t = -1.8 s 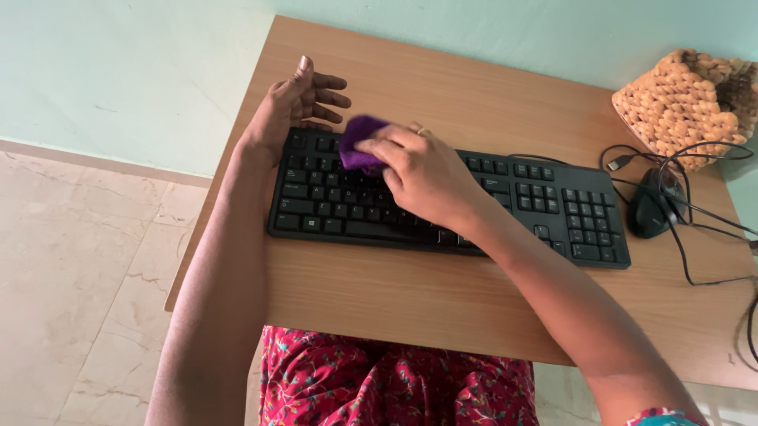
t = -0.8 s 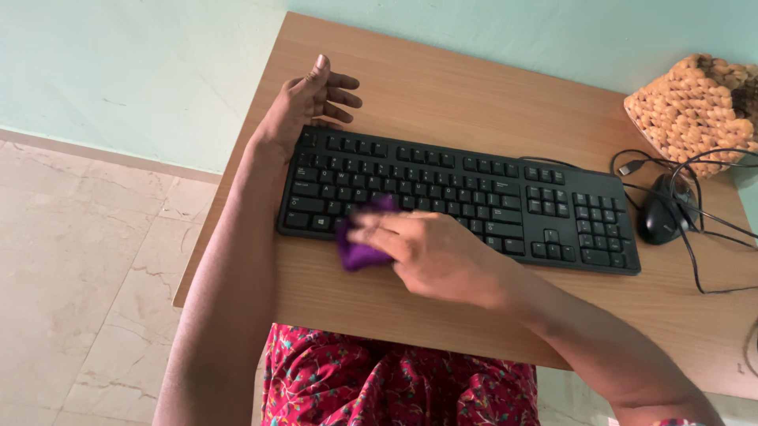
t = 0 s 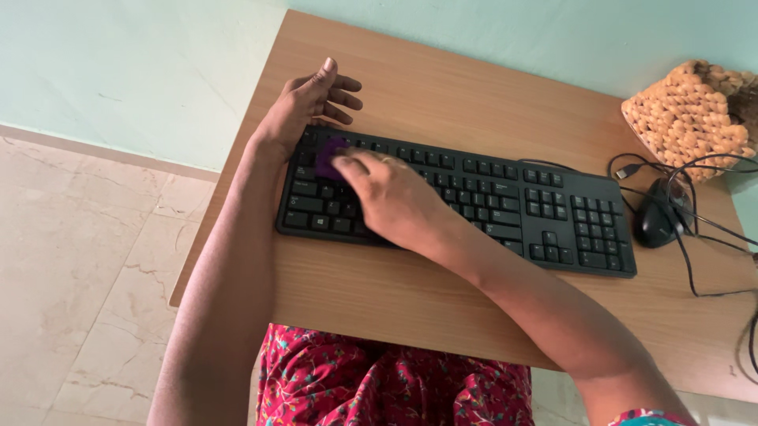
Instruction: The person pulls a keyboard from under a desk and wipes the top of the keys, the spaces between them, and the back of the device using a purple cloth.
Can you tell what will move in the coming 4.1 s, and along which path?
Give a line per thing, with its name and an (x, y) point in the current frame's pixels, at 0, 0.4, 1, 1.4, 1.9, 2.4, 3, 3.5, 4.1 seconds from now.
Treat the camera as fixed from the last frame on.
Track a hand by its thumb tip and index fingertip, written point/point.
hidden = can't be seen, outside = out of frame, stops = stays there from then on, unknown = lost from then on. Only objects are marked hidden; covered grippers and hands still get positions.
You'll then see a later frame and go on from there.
purple cloth: (336, 160) (440, 176) (608, 190) (542, 198) (521, 212) (440, 210) (330, 159) (356, 222) (545, 248)
left hand: (330, 60)/(356, 88) (346, 78)/(356, 95) (346, 76)/(357, 97) (346, 74)/(357, 96) (345, 75)/(357, 96) (340, 72)/(354, 93) (320, 62)/(348, 85) (322, 63)/(349, 88) (330, 75)/(347, 94)
right hand: (366, 183)/(341, 160) (470, 200)/(444, 175) (614, 201)/(602, 184) (567, 210)/(550, 194) (534, 220)/(521, 202) (457, 227)/(425, 217) (332, 198)/(311, 177) (366, 267)/(326, 236) (542, 288)/(518, 248)

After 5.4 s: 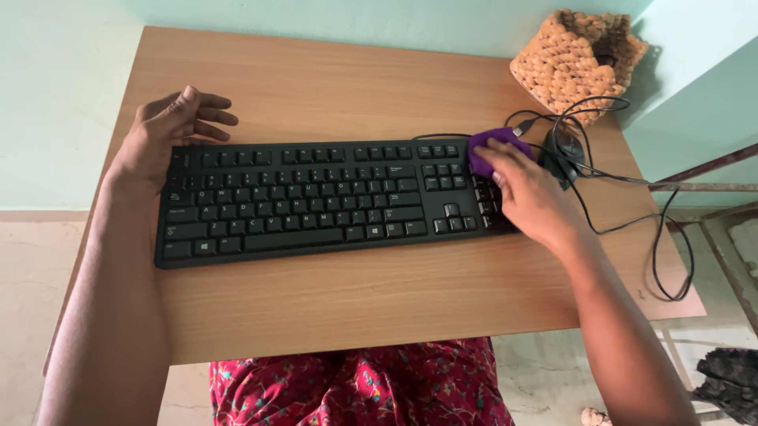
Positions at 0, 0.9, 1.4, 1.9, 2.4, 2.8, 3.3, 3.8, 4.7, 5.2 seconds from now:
purple cloth: (496, 151) (400, 215) (382, 163) (252, 157) (195, 171) (195, 231) (315, 208) (253, 158) (411, 157) (484, 152)
left hand: (193, 88)/(224, 103) (194, 89)/(223, 104) (177, 87)/(215, 102) (154, 76)/(209, 93) (164, 81)/(219, 99) (180, 85)/(221, 104) (179, 87)/(219, 104) (216, 110)/(226, 123) (231, 123)/(232, 131) (230, 122)/(233, 129)
right hand: (499, 178)/(481, 150) (401, 249)/(371, 220) (366, 185)/(358, 153) (247, 182)/(222, 163) (204, 204)/(166, 187) (204, 273)/(156, 252) (304, 251)/(282, 216) (219, 195)/(214, 154) (399, 195)/(388, 158) (477, 182)/(471, 150)

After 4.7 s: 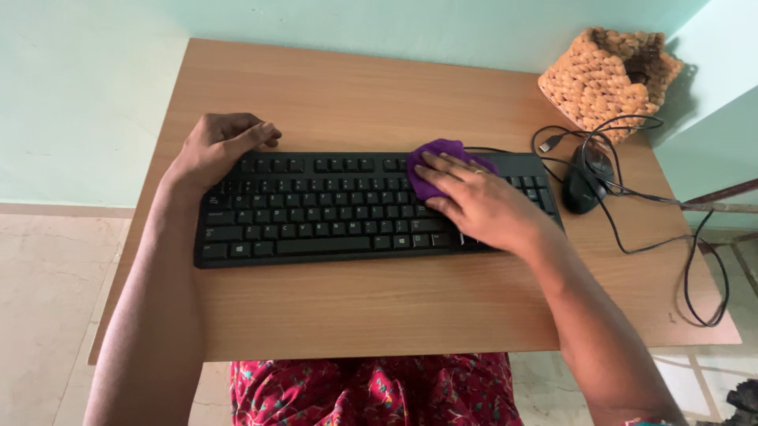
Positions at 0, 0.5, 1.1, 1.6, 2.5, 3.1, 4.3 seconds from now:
purple cloth: (443, 167) (514, 164) (460, 174) (293, 178) (308, 201) (447, 191) (355, 231)
left hand: (272, 127)/(271, 135) (271, 126)/(271, 133) (259, 116)/(268, 127) (236, 101)/(264, 115) (221, 92)/(262, 108) (228, 96)/(261, 112) (230, 100)/(261, 114)
right hand: (429, 203)/(420, 167) (506, 193)/(501, 162) (459, 210)/(456, 184) (282, 210)/(260, 185) (297, 247)/(277, 210) (427, 222)/(425, 189) (364, 265)/(321, 244)

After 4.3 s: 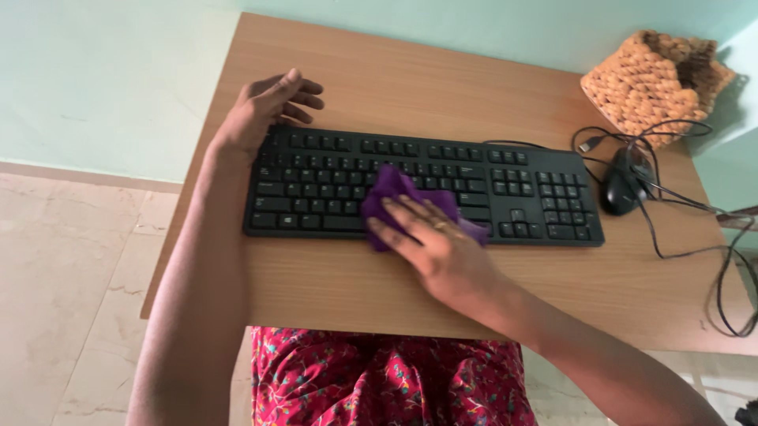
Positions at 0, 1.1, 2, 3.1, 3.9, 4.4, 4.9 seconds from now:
purple cloth: (406, 208) (514, 203) (576, 160) (535, 214) (565, 157) (572, 229) (413, 218)
left hand: (294, 71)/(315, 89) (299, 72)/(315, 91) (299, 72)/(315, 91) (299, 75)/(313, 90) (299, 74)/(314, 91) (300, 72)/(313, 88) (279, 65)/(306, 84)
right hand: (411, 243)/(373, 219) (494, 238)/(487, 202) (557, 173)/(565, 164) (523, 251)/(514, 219) (558, 178)/(557, 158) (552, 266)/(556, 234) (420, 259)/(393, 234)

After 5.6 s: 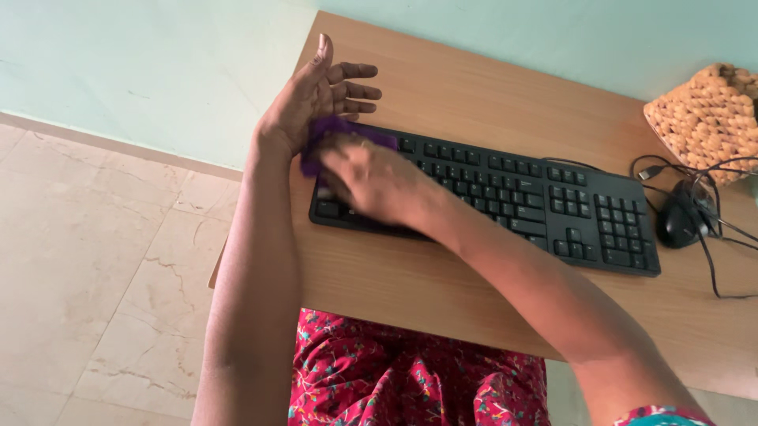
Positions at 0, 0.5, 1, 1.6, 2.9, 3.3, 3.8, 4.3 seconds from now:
purple cloth: (338, 143) (414, 137) (609, 175) (555, 178) (357, 146) (368, 138) (419, 148) (452, 179)
left hand: (322, 42)/(370, 72) (399, 106)/(380, 112) (398, 114)/(380, 125) (389, 97)/(379, 113) (342, 51)/(377, 77) (346, 53)/(378, 78) (353, 59)/(380, 84) (356, 61)/(379, 87)
right hand: (323, 181)/(315, 162) (416, 155)/(415, 135) (596, 183)/(603, 177) (535, 197)/(544, 184) (343, 180)/(338, 151) (341, 167)/(354, 130) (386, 176)/(410, 137) (425, 214)/(437, 175)

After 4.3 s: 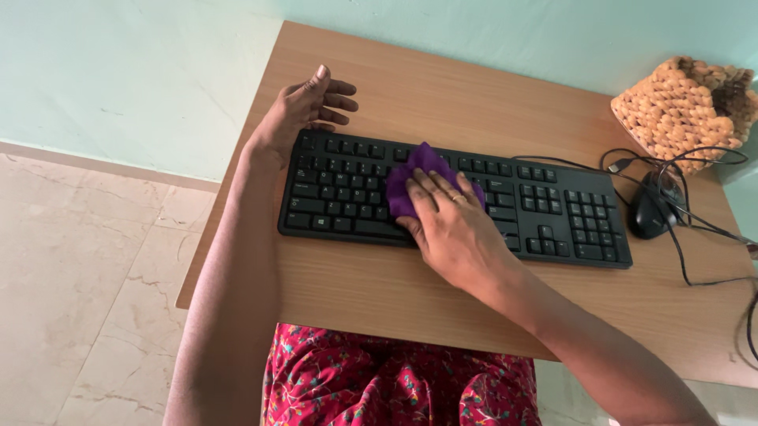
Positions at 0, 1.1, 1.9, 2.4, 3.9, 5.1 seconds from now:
purple cloth: (426, 181) (496, 171) (594, 182) (491, 191) (561, 193) (326, 222)
right hand: (401, 218)/(411, 178) (476, 198)/(489, 165) (577, 192)/(593, 180) (466, 221)/(472, 190) (550, 219)/(553, 191) (323, 262)/(297, 246)

